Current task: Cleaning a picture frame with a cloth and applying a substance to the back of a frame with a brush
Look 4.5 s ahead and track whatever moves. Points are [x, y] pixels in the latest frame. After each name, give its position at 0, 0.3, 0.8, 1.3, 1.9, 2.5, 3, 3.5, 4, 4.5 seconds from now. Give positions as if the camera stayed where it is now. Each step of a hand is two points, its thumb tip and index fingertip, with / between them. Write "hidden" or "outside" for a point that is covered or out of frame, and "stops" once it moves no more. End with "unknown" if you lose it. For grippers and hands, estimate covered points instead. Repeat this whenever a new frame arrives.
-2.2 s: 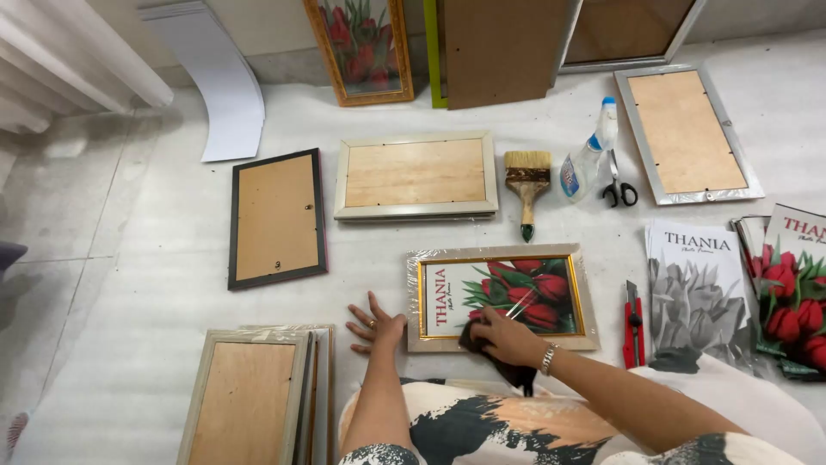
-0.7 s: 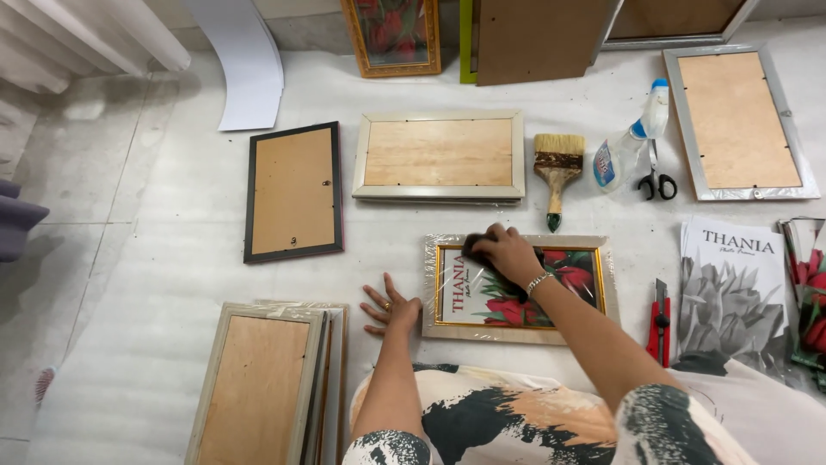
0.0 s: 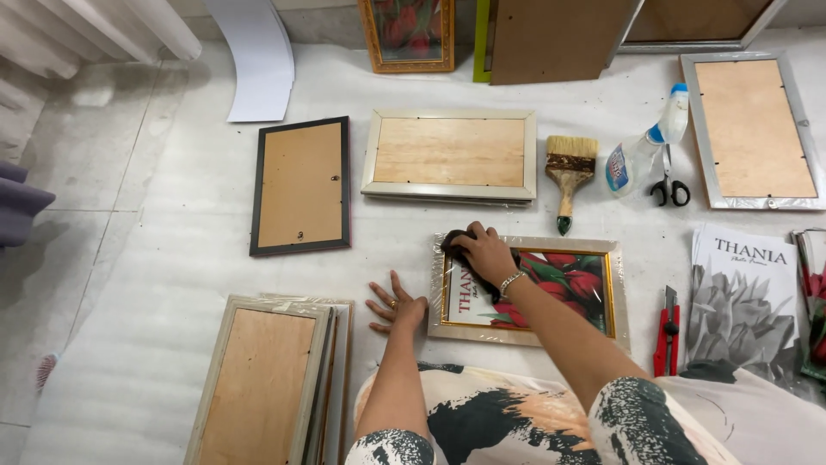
black cleaning cloth: [460, 249] [466, 329] [458, 249] [467, 278] [475, 328] [490, 328] [517, 246] [559, 320] [565, 314] [579, 250]
left hand: [421, 301]/[389, 273] [422, 299]/[390, 274] [420, 300]/[389, 272] [421, 289]/[412, 292] [412, 287]/[407, 292] stops
right hand: [466, 253]/[457, 244] [461, 324]/[449, 319] [459, 256]/[452, 245] [476, 280]/[463, 276] [474, 325]/[461, 321] [494, 327]/[477, 321] [521, 252]/[510, 236] [557, 318]/[538, 312] [561, 310]/[549, 296] [582, 252]/[576, 237]

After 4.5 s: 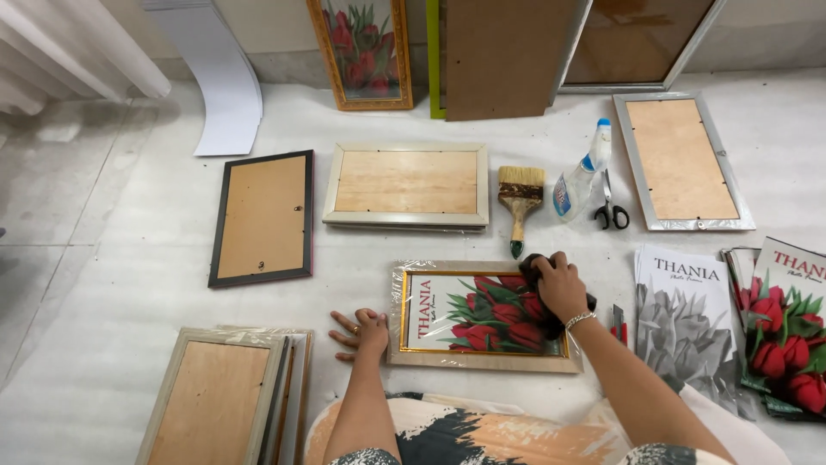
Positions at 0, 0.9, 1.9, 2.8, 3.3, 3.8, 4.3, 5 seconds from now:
black cleaning cloth: [538, 278] [539, 325] [476, 295] [434, 307] [446, 276] [438, 359] [415, 298] [424, 283]
right hand: [541, 279]/[535, 265] [531, 315]/[527, 297] [483, 295]/[467, 293] [435, 312]/[422, 305] [452, 276]/[436, 268] [438, 355]/[420, 353] [418, 302]/[398, 290] [424, 288]/[409, 278]

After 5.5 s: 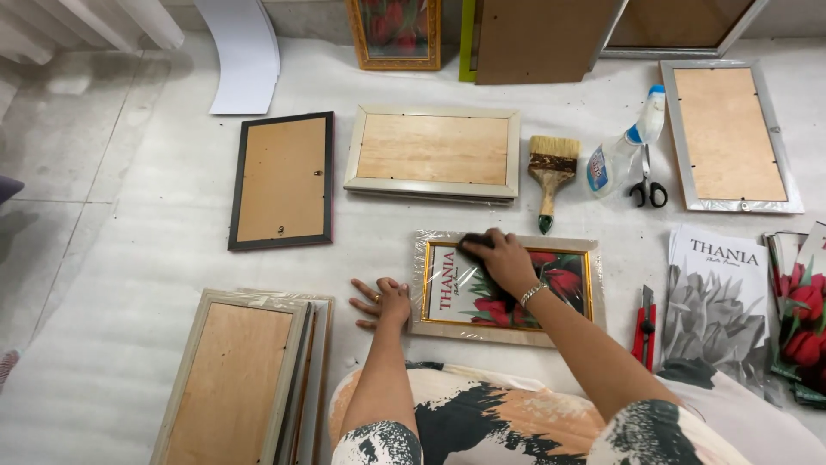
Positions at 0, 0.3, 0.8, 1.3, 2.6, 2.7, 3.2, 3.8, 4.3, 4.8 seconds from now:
black cleaning cloth: [479, 249] [492, 329] [516, 262] [547, 261] [582, 324] [573, 274] [596, 352] [558, 346] [527, 261] [509, 268]
right hand: [485, 254]/[464, 244] [485, 317]/[464, 309] [517, 268]/[502, 248] [548, 267]/[530, 252] [575, 296]/[569, 279] [577, 267]/[573, 248] [582, 338]/[563, 316] [547, 335]/[535, 322] [530, 265]/[525, 250] [512, 262]/[500, 251]

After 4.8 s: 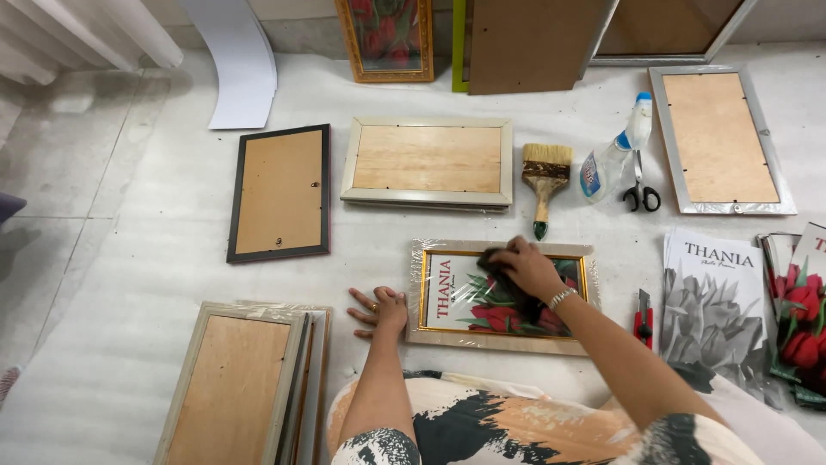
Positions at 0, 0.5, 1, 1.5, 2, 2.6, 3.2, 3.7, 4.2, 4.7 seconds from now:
black cleaning cloth: [503, 275] [482, 340] [458, 341] [440, 260] [462, 336] [479, 344] [495, 339] [518, 262] [526, 270] [567, 336]
right hand: [507, 270]/[495, 258] [469, 327]/[455, 324] [451, 327]/[437, 320] [443, 257]/[436, 241] [456, 326]/[439, 323] [473, 340]/[456, 331] [489, 334]/[470, 325] [523, 270]/[509, 258] [535, 269]/[515, 257] [551, 321]/[532, 310]

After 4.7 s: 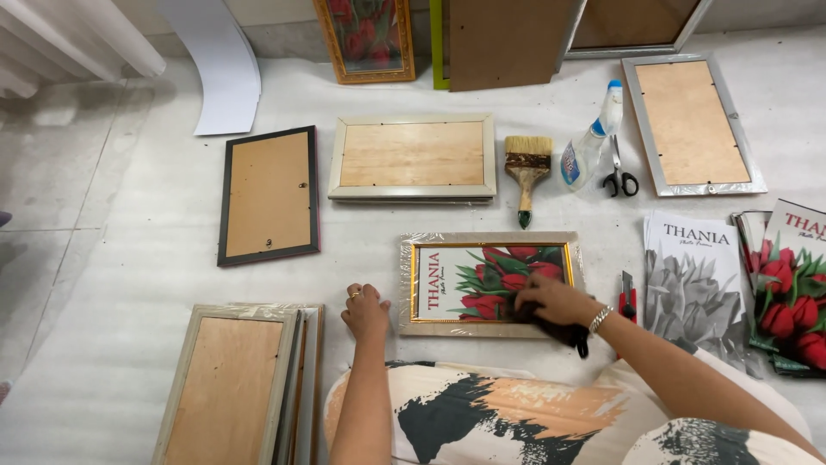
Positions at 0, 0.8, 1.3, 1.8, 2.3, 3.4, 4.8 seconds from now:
black cleaning cloth: [555, 325] [576, 301] [588, 335] [559, 252] [572, 322] [481, 298] [429, 312]
right hand: [539, 311]/[519, 302] [566, 283]/[547, 282] [567, 311]/[548, 294] [560, 246]/[554, 228] [558, 304]/[539, 288] [480, 292]/[463, 281] [432, 303]/[417, 291]

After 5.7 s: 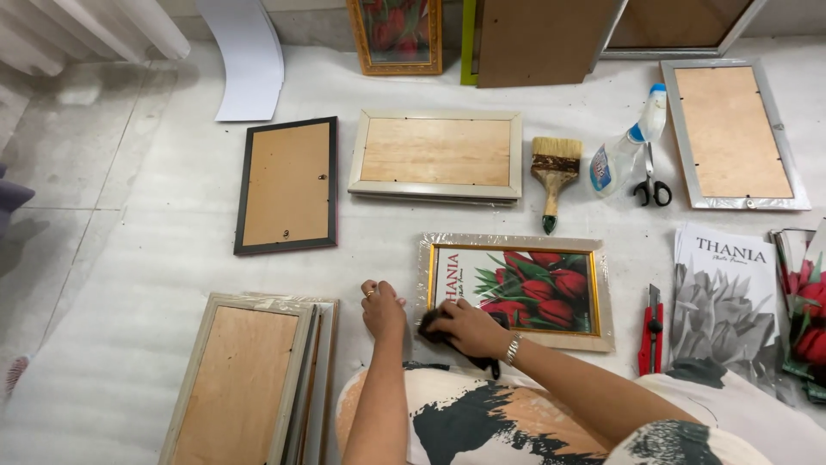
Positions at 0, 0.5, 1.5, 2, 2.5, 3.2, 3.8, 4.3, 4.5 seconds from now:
black cleaning cloth: [452, 338] [442, 251] [442, 276] [555, 295] [479, 308] [443, 307] [443, 273] [437, 285] [435, 264]
left hand: [401, 300]/[391, 298] [402, 300]/[392, 298] [405, 299]/[395, 296] [405, 299]/[394, 295] [404, 299]/[394, 297] [416, 290]/[413, 289] [461, 271]/[455, 241] [449, 292]/[466, 278] [453, 267]/[463, 242]
right hand: [454, 339]/[435, 329] [445, 250]/[433, 237] [440, 281]/[428, 259] [560, 293]/[560, 265] [481, 302]/[466, 279] [436, 308]/[437, 275] [598, 325]/[593, 306] [595, 299]/[594, 285] [593, 298]/[596, 284]

